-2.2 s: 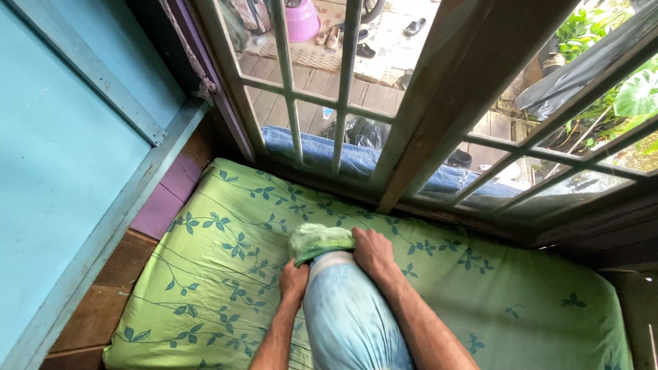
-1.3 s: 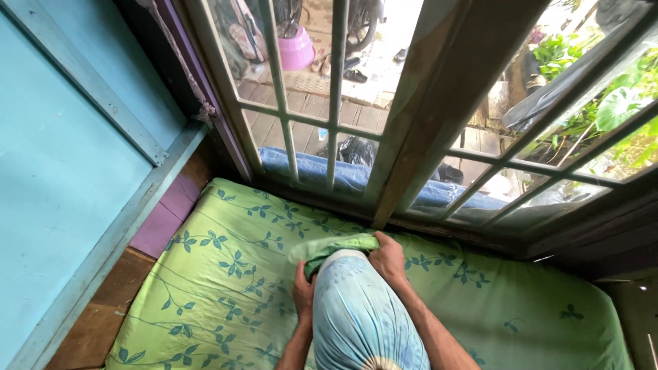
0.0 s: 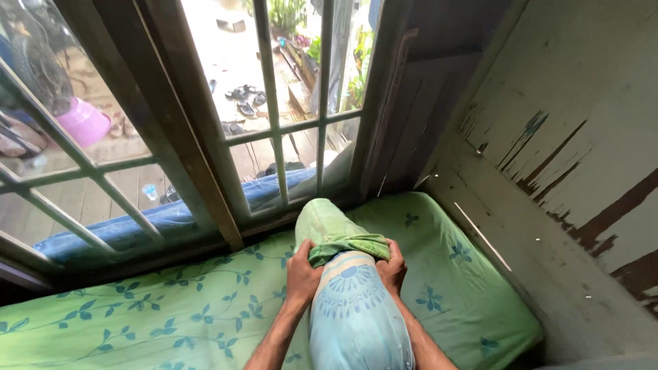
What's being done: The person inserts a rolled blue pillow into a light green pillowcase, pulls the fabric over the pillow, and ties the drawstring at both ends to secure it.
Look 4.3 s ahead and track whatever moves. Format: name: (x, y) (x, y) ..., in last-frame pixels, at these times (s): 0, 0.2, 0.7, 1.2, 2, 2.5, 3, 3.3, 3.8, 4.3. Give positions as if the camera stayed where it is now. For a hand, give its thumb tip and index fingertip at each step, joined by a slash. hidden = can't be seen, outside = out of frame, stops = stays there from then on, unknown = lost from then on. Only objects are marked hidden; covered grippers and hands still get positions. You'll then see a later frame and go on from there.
blue bolster pillow: (353, 303) (350, 303) (338, 343) outside outside outside outside outside outside outside
light green pillowcase: (334, 231) (337, 240) (319, 274) (311, 288) (267, 318) outside (145, 354) (152, 353) (148, 366) (156, 369)
left hand: (323, 263)/(313, 260) (328, 265)/(325, 256) (318, 311)/(320, 298) (298, 337)/(300, 323) outside outside outside outside outside outside
right hand: (384, 267)/(380, 241) (383, 265)/(380, 247) (356, 299)/(356, 286) (326, 327)/(314, 316) outside/(266, 368) outside outside (216, 361)/(210, 348) outside outside

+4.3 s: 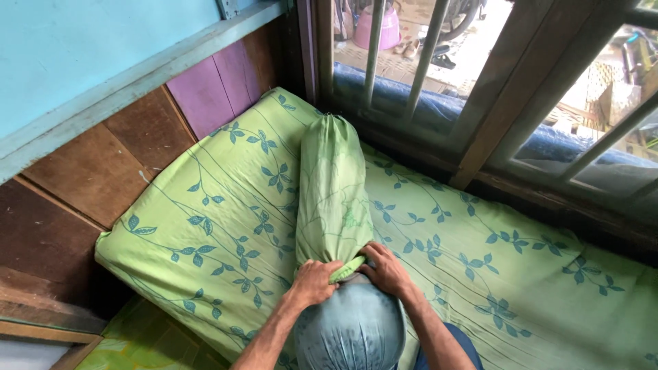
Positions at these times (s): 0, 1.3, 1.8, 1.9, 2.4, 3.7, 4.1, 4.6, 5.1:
blue bolster pillow: (347, 319) (356, 295) (340, 288) (341, 290) (347, 297) (333, 324) (335, 331) (341, 339) (350, 325)
light green pillowcase: (332, 195) (355, 185) (344, 186) (344, 185) (348, 177) (334, 201) (334, 207) (333, 207) (339, 203)
left hand: (337, 286)/(341, 267) (325, 254)/(326, 251) (303, 257)/(303, 257) (313, 257)/(315, 248) (357, 255)/(352, 230) (310, 279)/(317, 278) (323, 296)/(319, 284) (340, 303)/(318, 282) (323, 277)/(326, 278)
right hand: (357, 266)/(358, 253) (341, 244)/(364, 234) (356, 245)/(355, 231) (356, 241)/(354, 229) (381, 230)/(381, 214) (342, 277)/(347, 272) (357, 289)/(354, 284) (351, 289)/(360, 283) (374, 269)/(371, 267)

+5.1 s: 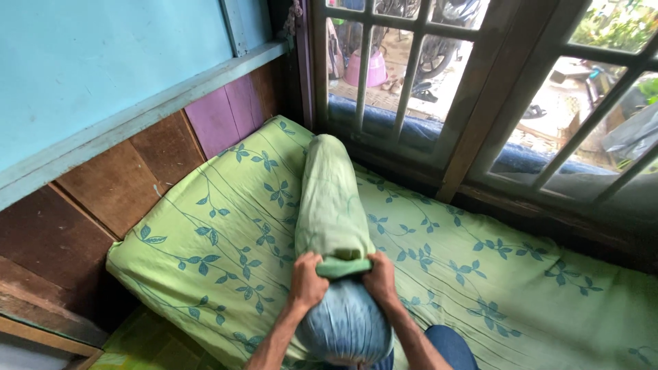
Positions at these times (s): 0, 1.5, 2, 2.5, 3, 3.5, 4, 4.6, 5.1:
blue bolster pillow: (343, 319) (364, 327) (367, 327) (373, 325) (383, 334) (386, 323) (370, 317) (374, 306) (378, 303)
light green pillowcase: (332, 208) (344, 214) (346, 218) (350, 218) (356, 217) (352, 217) (354, 212) (353, 210) (358, 209)
left hand: (318, 274)/(321, 274) (364, 309)/(348, 281) (365, 302)/(348, 293) (373, 301)/(363, 279) (396, 331)/(377, 258) (394, 314)/(384, 264) (379, 295)/(371, 261) (376, 278)/(370, 258) (381, 270)/(377, 255)
right hand: (365, 268)/(362, 266) (371, 276)/(368, 260) (379, 264)/(376, 252) (398, 269)/(391, 261) (382, 252)/(386, 265) (391, 266)/(394, 260) (389, 263)/(388, 270) (401, 267)/(401, 273) (404, 266)/(408, 269)

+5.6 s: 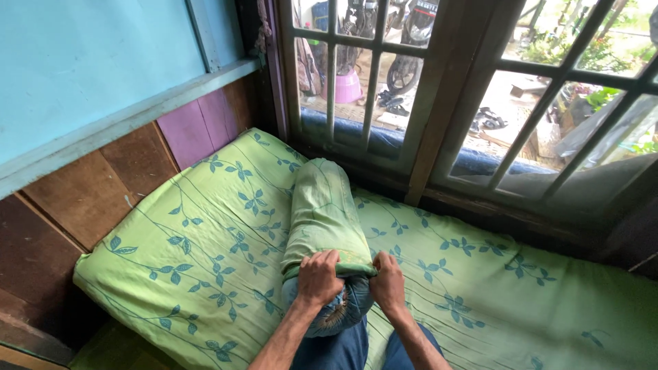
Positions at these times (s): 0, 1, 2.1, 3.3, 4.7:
blue bolster pillow: (342, 305) (344, 301) (332, 321) (330, 293) (342, 301)
left hand: (333, 275)/(337, 266) (335, 270)/(338, 265) (317, 299)/(319, 292) (310, 256)/(305, 257) (302, 286)/(303, 284)
right hand: (379, 271)/(376, 269) (382, 275)/(379, 278) (341, 300)/(335, 283) (357, 269)/(362, 271) (363, 269)/(363, 265)

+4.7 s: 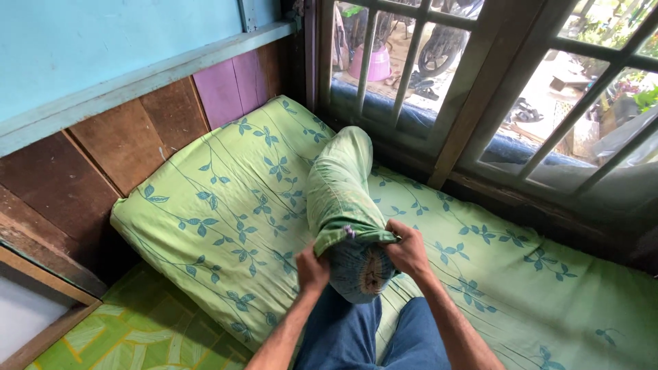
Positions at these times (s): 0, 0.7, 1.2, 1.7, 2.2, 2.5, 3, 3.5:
blue bolster pillow: (360, 269) (391, 260) (431, 240) (478, 238) hidden hidden hidden hidden
light green pillowcase: (341, 192) (346, 188) (365, 194) (394, 196) (402, 204) (407, 193) (403, 197) (397, 205)
left hand: (322, 252)/(323, 250) (360, 200)/(356, 218) (403, 188)/(394, 203) (462, 206)/(456, 226) (490, 273)/(491, 280) (507, 251)/(502, 256) (511, 251)/(506, 254) (495, 263)/(498, 263)
right hand: (383, 242)/(384, 238) (375, 220)/(381, 205) (436, 233)/(438, 224) (486, 242)/(490, 242) (494, 266)/(498, 260) (511, 234)/(507, 224) (493, 268)/(497, 255) (493, 299)/(488, 282)

